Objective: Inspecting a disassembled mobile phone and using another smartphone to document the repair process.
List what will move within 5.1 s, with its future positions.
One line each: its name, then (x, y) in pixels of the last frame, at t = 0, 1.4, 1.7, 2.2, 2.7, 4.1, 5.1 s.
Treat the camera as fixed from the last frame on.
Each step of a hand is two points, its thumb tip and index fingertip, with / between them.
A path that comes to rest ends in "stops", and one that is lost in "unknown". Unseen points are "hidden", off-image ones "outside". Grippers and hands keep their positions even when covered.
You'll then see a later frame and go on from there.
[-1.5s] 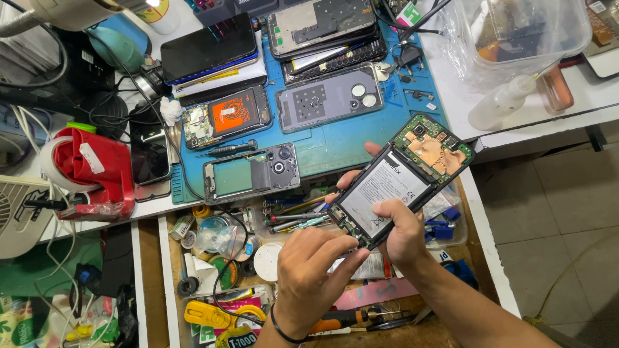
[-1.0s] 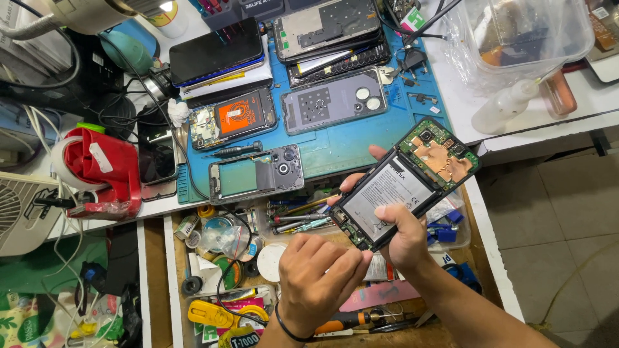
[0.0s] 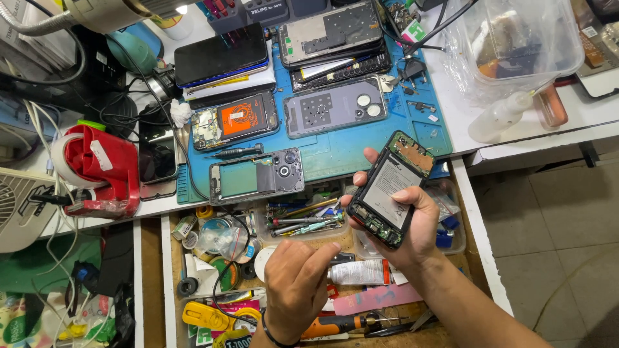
opened phone with exposed white battery and green circuit board: (391, 189) (388, 187) (391, 184) (398, 180) (399, 181) (392, 181) (376, 166)
left hand: (317, 252)/(335, 243) (339, 251)/(329, 230) (331, 250)/(325, 227) (358, 249)/(351, 230) (366, 239)/(356, 239) (347, 221)/(338, 203) (241, 266)/(249, 250)
right hand: (394, 198)/(366, 154) (383, 203)/(363, 151) (380, 202)/(366, 148) (380, 201)/(379, 149) (379, 201)/(384, 147) (377, 181)/(367, 177) (377, 177)/(368, 161)

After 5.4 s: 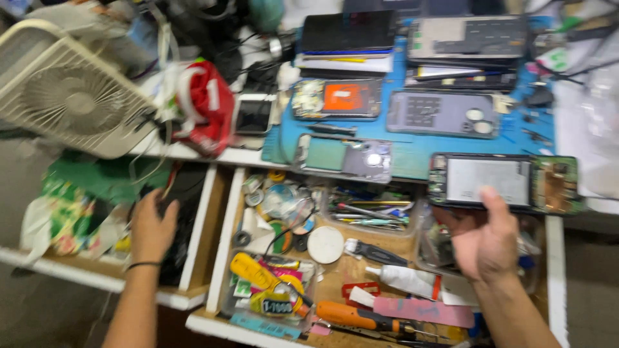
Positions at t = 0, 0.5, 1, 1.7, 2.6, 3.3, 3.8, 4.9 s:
opened phone with exposed white battery and green circuit board: (503, 184) (492, 182) (464, 185) (412, 239) (431, 235) (438, 223) (449, 200) (473, 180)
working smartphone in black case: (186, 193) (186, 193) (186, 193) (186, 193) (186, 193) (186, 193) (184, 190) (355, 270)
left hand: (174, 204)/(160, 190) (168, 234)/(156, 225) (150, 206)/(146, 201) (163, 228)/(161, 224) (171, 227)/(164, 231) (170, 217)/(156, 206) (192, 209)/(165, 174) (351, 272)/(390, 235)
right hand: (483, 192)/(473, 175) (477, 193)/(457, 198) (452, 204)/(446, 184) (418, 247)/(410, 240) (436, 246)/(413, 221) (444, 232)/(422, 211) (442, 214)/(425, 207) (480, 183)/(458, 178)

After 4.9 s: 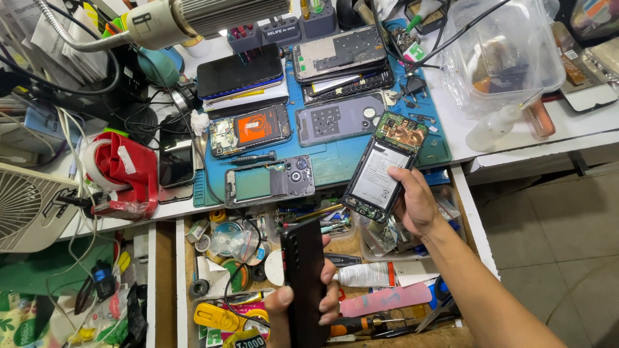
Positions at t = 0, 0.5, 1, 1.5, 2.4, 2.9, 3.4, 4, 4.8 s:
working smartphone in black case: (305, 282) (326, 272) (351, 286) (307, 270) (301, 266) (331, 280) (320, 268) (325, 260) (333, 255)
left hand: (289, 289)/(325, 239) (277, 263)/(312, 232) (298, 275)/(372, 253) (266, 270)/(324, 239) (263, 265)/(316, 230) (288, 295)/(316, 244) (314, 285)/(315, 254) (322, 306)/(323, 247) (335, 287)/(322, 245)

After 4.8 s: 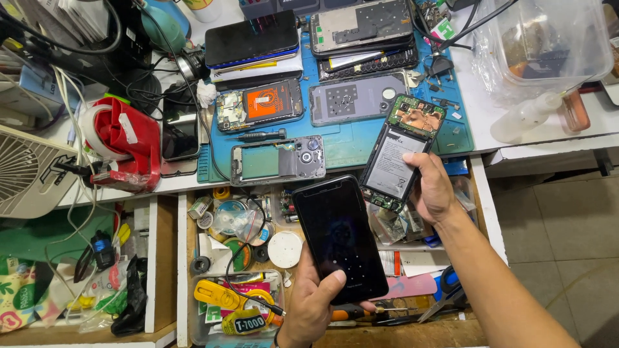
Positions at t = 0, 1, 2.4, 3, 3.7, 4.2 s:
working smartphone in black case: (340, 240) (331, 245) (342, 250) (354, 253) (351, 241) (350, 241)
left hand: (344, 273)/(331, 229) (356, 279)/(327, 234) (295, 267)/(328, 222) (345, 295)/(337, 230) (362, 299)/(319, 229) (342, 291)/(333, 227)
right hand: (406, 155)/(391, 151) (406, 154)/(391, 150) (402, 158)/(404, 127) (399, 150)/(406, 120) stops

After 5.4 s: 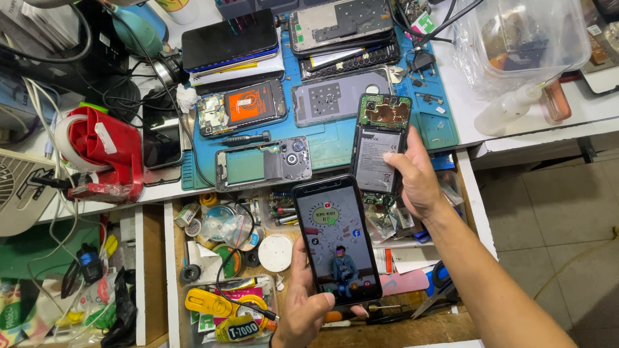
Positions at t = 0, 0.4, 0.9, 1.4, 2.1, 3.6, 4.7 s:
working smartphone in black case: (337, 241) (336, 240) (337, 238) (338, 241) (343, 244) (347, 268) (343, 266)
left hand: (332, 293)/(317, 229) (332, 292)/(316, 228) (331, 297)/(316, 227) (334, 295)/(319, 229) (338, 295)/(323, 229) (306, 247)/(341, 229) (300, 241)/(339, 225)
right hand: (386, 153)/(389, 117) (386, 155)/(386, 119) (387, 156)/(389, 117) (386, 156)/(390, 117) (388, 157)/(406, 122) (388, 157)/(399, 120) (387, 157)/(390, 118)

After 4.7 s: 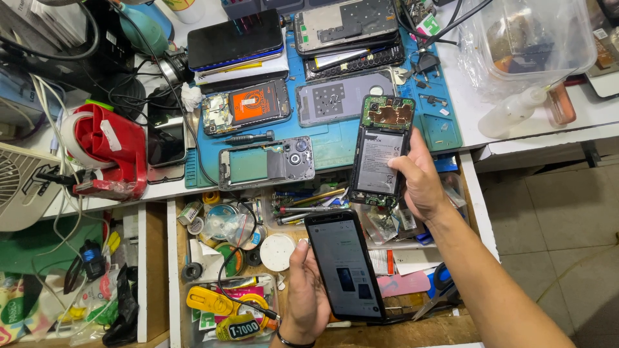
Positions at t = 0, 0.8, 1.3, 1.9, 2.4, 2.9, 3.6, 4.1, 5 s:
working smartphone in black case: (344, 266) (349, 264) (341, 276) (359, 265) (359, 264) (358, 264) (338, 254) (318, 243) (362, 246)
left hand: (302, 241)/(341, 225) (309, 246)/(339, 227) (302, 240)/(324, 226) (320, 260)/(338, 231) (338, 283)/(338, 228) (341, 276)/(336, 232) (298, 284)/(305, 219) (280, 247)/(343, 225) (376, 297)/(349, 227)

